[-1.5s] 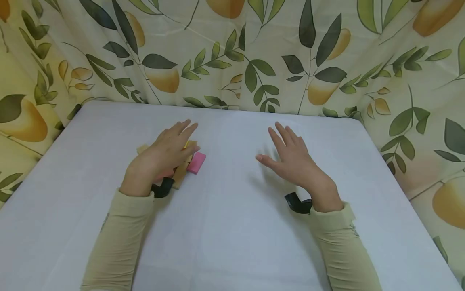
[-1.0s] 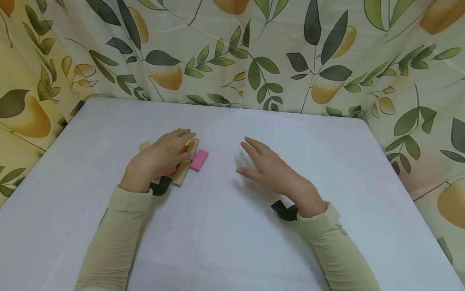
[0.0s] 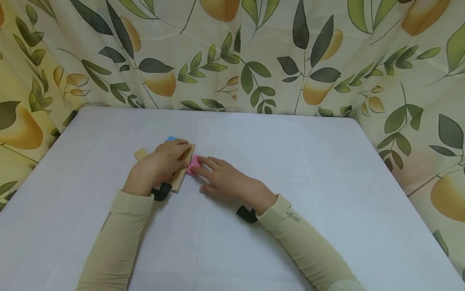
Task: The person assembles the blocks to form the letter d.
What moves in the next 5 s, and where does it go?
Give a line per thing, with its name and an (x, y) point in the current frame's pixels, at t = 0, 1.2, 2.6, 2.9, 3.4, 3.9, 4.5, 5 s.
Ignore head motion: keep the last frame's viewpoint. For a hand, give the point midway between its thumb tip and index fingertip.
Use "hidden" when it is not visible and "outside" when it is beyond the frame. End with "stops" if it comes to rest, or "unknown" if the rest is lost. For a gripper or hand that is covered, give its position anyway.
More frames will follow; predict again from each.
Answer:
bright pink block: (193, 165) (202, 169) (242, 174) (245, 174) (250, 171) stops
plain wooden block: (190, 153) (191, 153) (199, 156) (213, 157) (225, 155) (237, 153) (246, 149) (248, 149)
left hand: (199, 154) (201, 155) (206, 162) (217, 165) (236, 162) (245, 158) (254, 152) (255, 151)
right hand: (204, 179) (214, 171) (252, 174) (255, 174) (260, 172) (263, 171) stops

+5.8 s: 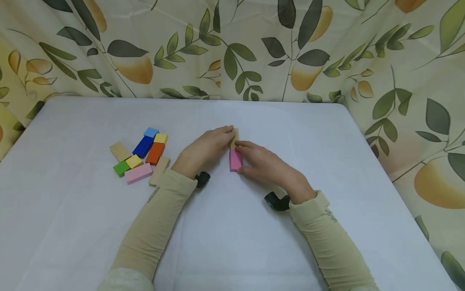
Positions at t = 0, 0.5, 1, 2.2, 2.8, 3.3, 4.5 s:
plain wooden block: (159, 171) (159, 171) (159, 171) (159, 171) (158, 175) (165, 174) (202, 171)
left hand: (240, 141) (239, 143) (236, 140) (179, 157) (175, 175) (178, 172) (214, 169)

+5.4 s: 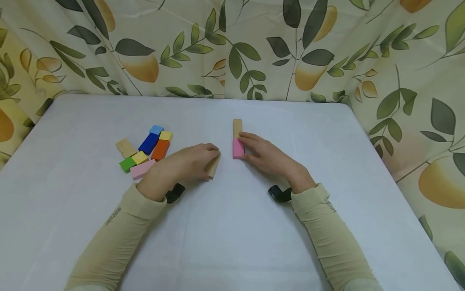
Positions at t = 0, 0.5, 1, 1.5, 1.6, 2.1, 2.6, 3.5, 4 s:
plain wooden block: (214, 167) (224, 177) (232, 177) (236, 172) (238, 172) (239, 168) (239, 166) (237, 161) (239, 159)
left hand: (225, 167) (234, 176) (241, 178) (244, 175) (246, 175) (246, 170) (246, 168) (242, 161) (224, 152)

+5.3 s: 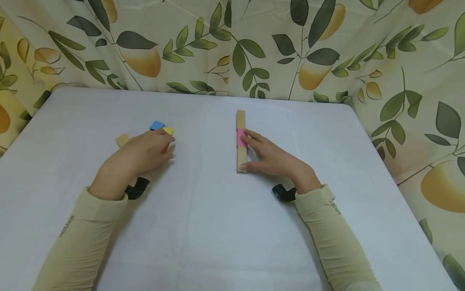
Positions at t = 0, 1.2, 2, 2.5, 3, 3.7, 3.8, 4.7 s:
orange block: (166, 149) (170, 150) (192, 162) (208, 171) (213, 174) (227, 187) (229, 189) (243, 185)
left hand: (180, 152) (180, 153) (203, 162) (218, 171) (223, 175) (236, 187) (238, 188) (248, 185)

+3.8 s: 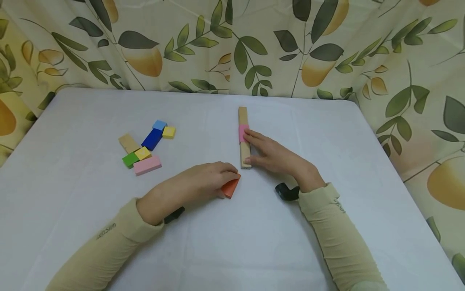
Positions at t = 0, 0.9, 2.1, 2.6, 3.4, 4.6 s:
orange block: (231, 188) (245, 183) (249, 180) stops
left hand: (241, 186) (250, 184) (254, 182) (243, 176) (202, 148) (177, 138)

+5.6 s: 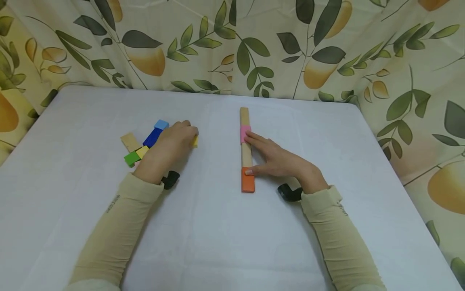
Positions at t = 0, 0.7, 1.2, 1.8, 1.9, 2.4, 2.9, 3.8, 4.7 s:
small yellow block: (195, 141) (207, 143) (207, 143) (207, 144) (206, 143) (208, 144) (221, 143) (233, 139) (236, 135)
left hand: (201, 141) (214, 145) (214, 145) (214, 145) (214, 145) (216, 145) (229, 145) (240, 141) (242, 136)

